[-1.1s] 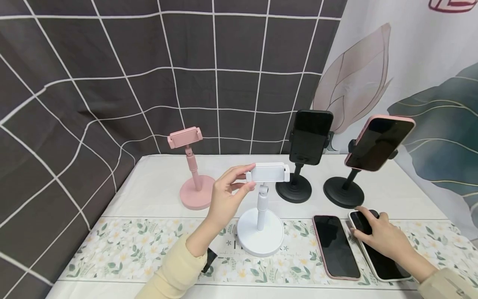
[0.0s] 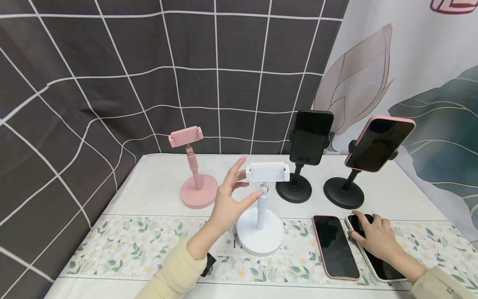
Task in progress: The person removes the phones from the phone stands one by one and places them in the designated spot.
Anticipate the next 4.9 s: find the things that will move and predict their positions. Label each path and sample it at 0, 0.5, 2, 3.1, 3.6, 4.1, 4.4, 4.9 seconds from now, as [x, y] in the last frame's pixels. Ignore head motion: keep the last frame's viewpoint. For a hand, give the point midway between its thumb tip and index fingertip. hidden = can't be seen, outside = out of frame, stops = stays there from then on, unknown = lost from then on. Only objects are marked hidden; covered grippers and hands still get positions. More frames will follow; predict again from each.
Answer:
white phone stand: [262, 208] [263, 208] [258, 185] [244, 163] [246, 162] [249, 161] [244, 157] [244, 157]
left hand: [257, 177] [258, 177] [266, 177] [249, 154] [248, 152] [247, 151] [236, 143] [293, 138]
right hand: [358, 224] [356, 225] [342, 218] [313, 221] [309, 208] [320, 155] [333, 138] [340, 127]

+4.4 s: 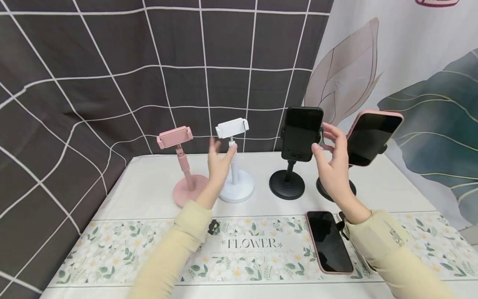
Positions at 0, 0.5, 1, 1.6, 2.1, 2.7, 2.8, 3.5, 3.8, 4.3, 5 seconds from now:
black phone stand: [290, 169] [290, 169] [290, 168] [288, 168] [276, 172] [263, 194] [261, 196] [255, 203] [254, 206] stops
phone in black case: [301, 134] [301, 134] [302, 134] [297, 132] [288, 133] [275, 156] [274, 159] [267, 169] [266, 173] [261, 175] [260, 174]
left hand: [227, 142] [283, 135] [288, 126] [284, 127] [275, 128] [260, 155] [258, 159] [252, 170] [251, 174] [247, 174] [245, 176]
right hand: [323, 135] [330, 124] [320, 127] [314, 126] [307, 127] [293, 151] [291, 155] [285, 165] [283, 170] [278, 171] [287, 158]

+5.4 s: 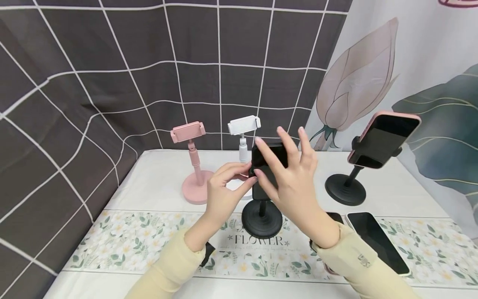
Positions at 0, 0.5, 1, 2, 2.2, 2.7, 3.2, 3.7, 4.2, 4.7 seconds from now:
right hand: [261, 156] [251, 150] [249, 149] [248, 148] [248, 149] [248, 152] [251, 153] [259, 155] [263, 160] [262, 163]

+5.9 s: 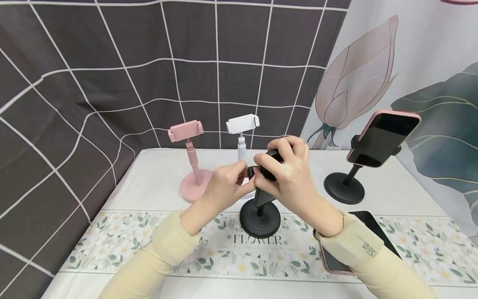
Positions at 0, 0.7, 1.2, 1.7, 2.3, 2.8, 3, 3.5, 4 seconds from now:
phone in black case: [270, 174] [268, 178] [271, 180] [274, 186] [285, 200] [325, 202] [344, 204] [391, 207] [410, 222]
right hand: [261, 164] [258, 167] [264, 168] [282, 169] [291, 188] [328, 184] [349, 184] [378, 185] [387, 199]

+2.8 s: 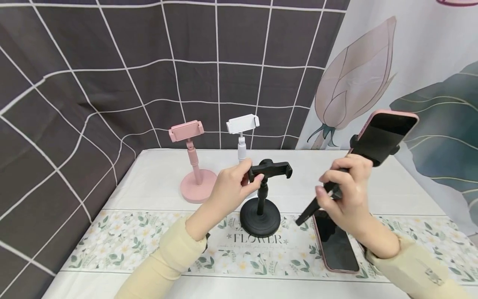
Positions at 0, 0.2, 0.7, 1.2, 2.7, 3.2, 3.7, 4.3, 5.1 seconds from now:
black phone stand: [262, 198] [260, 198] [264, 199] [262, 197] [271, 196] [272, 197] [275, 197] [267, 197] [284, 176]
phone in black case: [323, 198] hidden [394, 208] [408, 220] [415, 240] [413, 243] [413, 244] [411, 236] [411, 236]
left hand: [257, 178] [258, 177] [257, 177] [257, 177] [257, 177] [258, 178] [263, 173] [269, 183] [284, 165]
right hand: [327, 183] [347, 182] [376, 184] [386, 198] [387, 216] [385, 217] [383, 218] [384, 212] [340, 221]

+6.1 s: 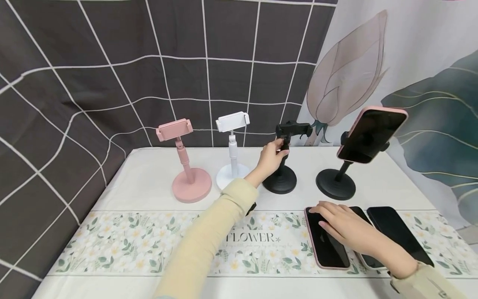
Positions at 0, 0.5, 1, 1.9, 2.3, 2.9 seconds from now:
left hand: [292, 146] [292, 146] [308, 173] [353, 134] [348, 135] unknown
right hand: [318, 219] [327, 196] [402, 143] [390, 140] [385, 141] unknown

